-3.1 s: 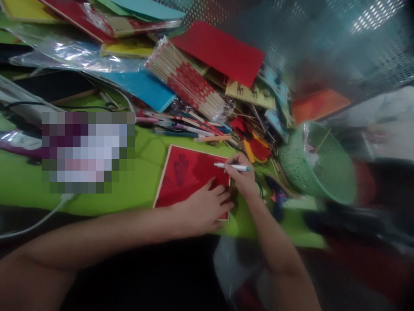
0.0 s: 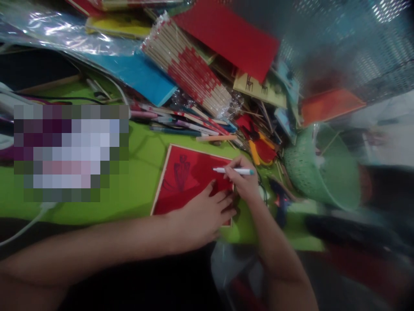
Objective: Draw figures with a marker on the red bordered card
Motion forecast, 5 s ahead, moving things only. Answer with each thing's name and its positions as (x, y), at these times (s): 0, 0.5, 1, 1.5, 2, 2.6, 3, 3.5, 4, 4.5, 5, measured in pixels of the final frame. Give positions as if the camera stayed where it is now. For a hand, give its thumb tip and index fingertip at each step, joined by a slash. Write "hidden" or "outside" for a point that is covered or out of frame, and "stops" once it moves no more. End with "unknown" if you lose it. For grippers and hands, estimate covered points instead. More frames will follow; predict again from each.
white marker with teal end: (234, 171) (236, 170) (237, 168) (241, 164) (239, 165) (238, 165) (237, 167) (238, 167) (241, 166) (241, 165) (244, 167)
right hand: (226, 168)/(229, 171) (227, 166)/(232, 170) (229, 164)/(233, 168) (234, 163)/(237, 160) (232, 163)/(236, 163) (231, 162)/(235, 164) (230, 163)/(234, 166) (231, 164)/(234, 168) (234, 163)/(238, 166) (235, 161)/(239, 164) (237, 166)/(242, 166)

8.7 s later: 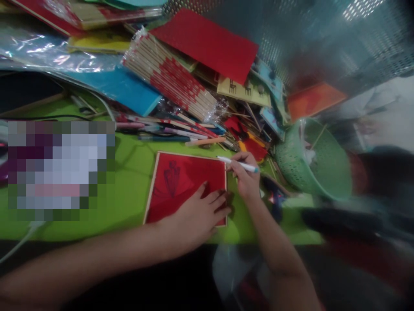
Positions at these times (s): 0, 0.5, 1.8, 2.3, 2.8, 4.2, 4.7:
white marker with teal end: (237, 164) (233, 164) (220, 165) (219, 165) (221, 167) (230, 159) (228, 162)
right hand: (231, 161)/(235, 160) (228, 163)/(230, 161) (211, 163)/(217, 166) (211, 163)/(217, 166) (213, 165)/(219, 167) (222, 159)/(227, 155) (222, 158)/(226, 160)

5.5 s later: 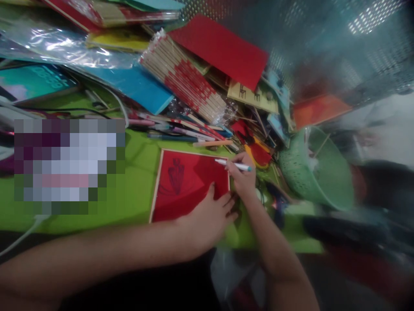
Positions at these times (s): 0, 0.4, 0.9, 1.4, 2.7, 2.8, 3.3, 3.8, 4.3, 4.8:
right hand: (228, 162)/(232, 164) (228, 162)/(231, 164) (227, 163)/(230, 166) (225, 165)/(229, 167) (225, 162)/(229, 165) (225, 162)/(229, 165) (227, 162)/(230, 166) (227, 163)/(230, 167) (224, 166)/(228, 169) (223, 168)/(226, 171)

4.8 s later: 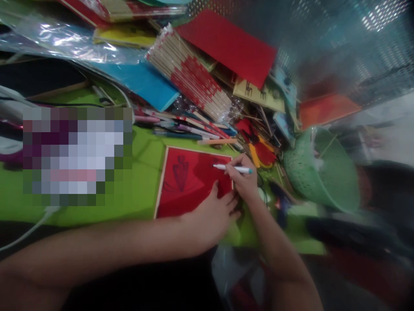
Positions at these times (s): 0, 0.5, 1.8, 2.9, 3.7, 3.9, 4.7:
right hand: (227, 166)/(230, 169) (226, 166)/(230, 169) (228, 163)/(232, 166) (225, 165)/(229, 167) (226, 165)/(230, 168) (228, 164)/(232, 167) (235, 161)/(239, 166)

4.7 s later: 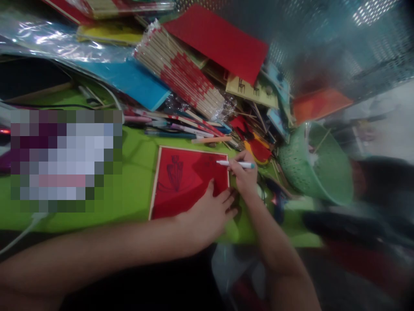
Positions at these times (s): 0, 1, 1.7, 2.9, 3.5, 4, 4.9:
white marker with teal end: (235, 164) (235, 165) (233, 165) (239, 162) (243, 159) (244, 159) (247, 160)
left hand: (226, 226)/(236, 208) (225, 225)/(236, 209) (225, 226)/(235, 209) (226, 226)/(236, 208) (212, 159)/(206, 163) (184, 149)/(184, 147) (193, 150)/(183, 141)
right hand: (230, 159)/(234, 164) (229, 162)/(233, 166) (227, 160)/(232, 165) (234, 157)/(238, 160) (241, 154)/(240, 155) (242, 150)/(241, 155) unknown

